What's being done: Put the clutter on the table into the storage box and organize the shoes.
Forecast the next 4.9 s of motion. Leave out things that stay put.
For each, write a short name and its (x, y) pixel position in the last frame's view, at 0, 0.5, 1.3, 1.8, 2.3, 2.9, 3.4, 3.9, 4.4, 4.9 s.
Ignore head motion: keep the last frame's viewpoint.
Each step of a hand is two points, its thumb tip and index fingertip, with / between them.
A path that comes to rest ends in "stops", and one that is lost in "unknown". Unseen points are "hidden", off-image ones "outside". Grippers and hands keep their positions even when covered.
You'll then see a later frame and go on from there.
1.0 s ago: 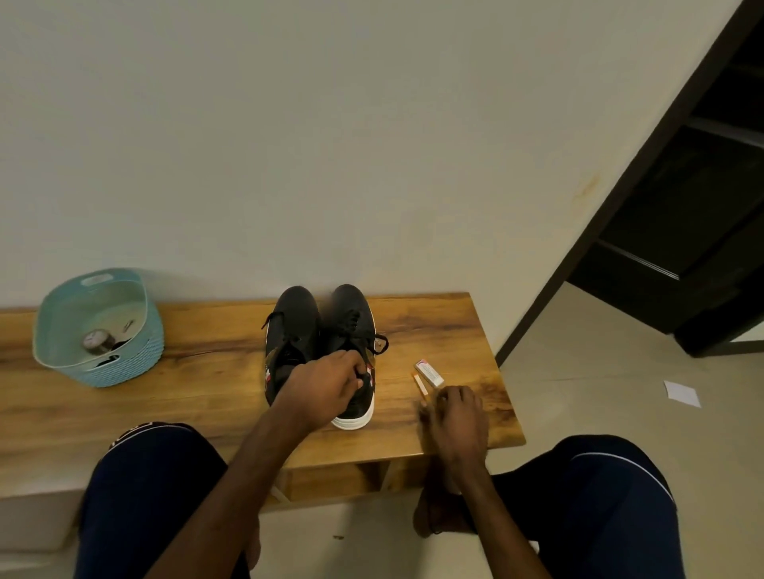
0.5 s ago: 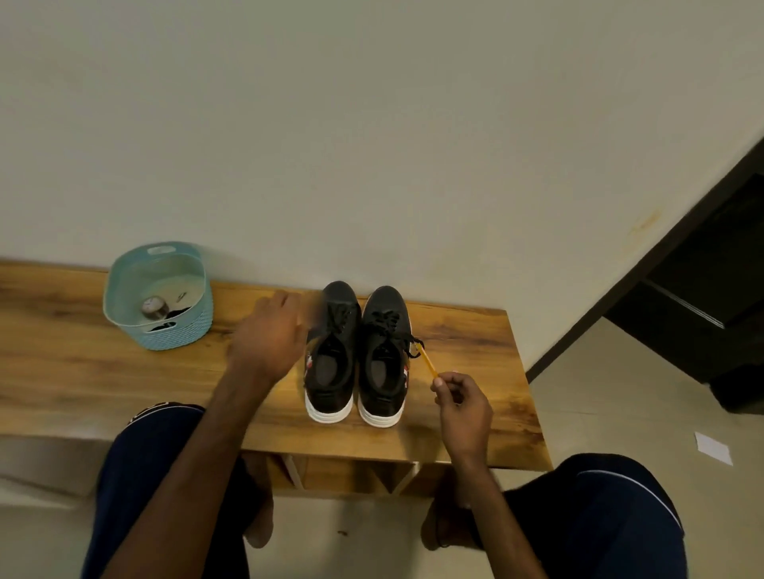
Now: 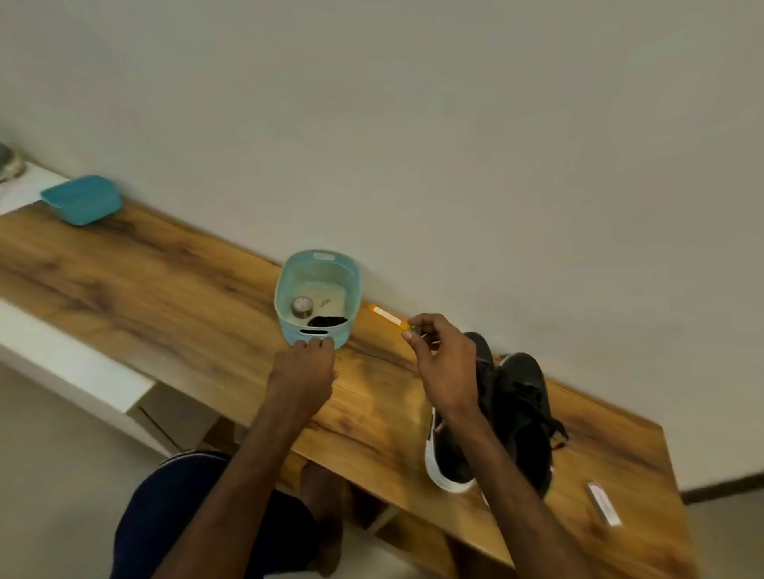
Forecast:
orange pen-like tube: (392, 318) (318, 281) (322, 292) (354, 306) stops
small white and pink eraser: (604, 504) (604, 504) (604, 504) (604, 504) (598, 493) (519, 354) (361, 324) (359, 329) (363, 319) (363, 319)
light teal storage basket: (318, 298) (307, 291) (314, 299) (338, 316) (347, 321) (347, 321) (337, 314) (335, 315) (332, 314) (342, 310)
left hand: (336, 368)/(328, 342) (332, 350)/(316, 304) (335, 360)/(313, 319) (387, 397)/(365, 334) (519, 458)/(517, 385) (419, 352)/(427, 324) (324, 363)/(318, 341) (330, 371)/(316, 347) (327, 367)/(314, 347) (340, 357)/(317, 330)
right hand: (408, 333)/(410, 322) (330, 281)/(329, 273) (343, 292)/(340, 291) (464, 354)/(460, 342) (602, 506)/(603, 489) (521, 363)/(515, 347) (367, 314)/(366, 311) (361, 314)/(357, 312) (367, 298)/(361, 288) (375, 314)/(382, 299)

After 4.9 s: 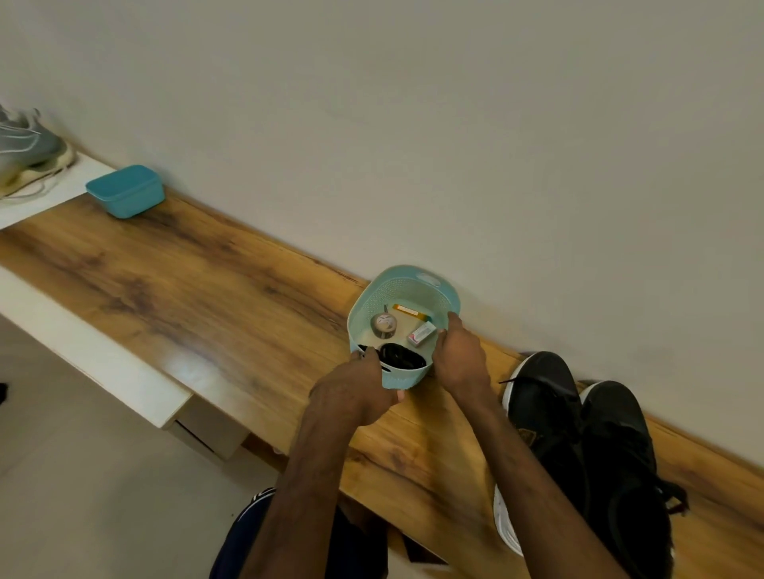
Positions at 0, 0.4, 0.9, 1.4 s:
black sneaker with white sole: (624, 480) (624, 480) (618, 493) (615, 493)
left hand: (402, 387)/(374, 349) (408, 381)/(368, 330) (574, 516)/(531, 435) (532, 478)/(525, 438)
right hand: (442, 333)/(449, 314) (444, 330)/(456, 307) (649, 527)/(663, 507) (641, 539)/(649, 503)

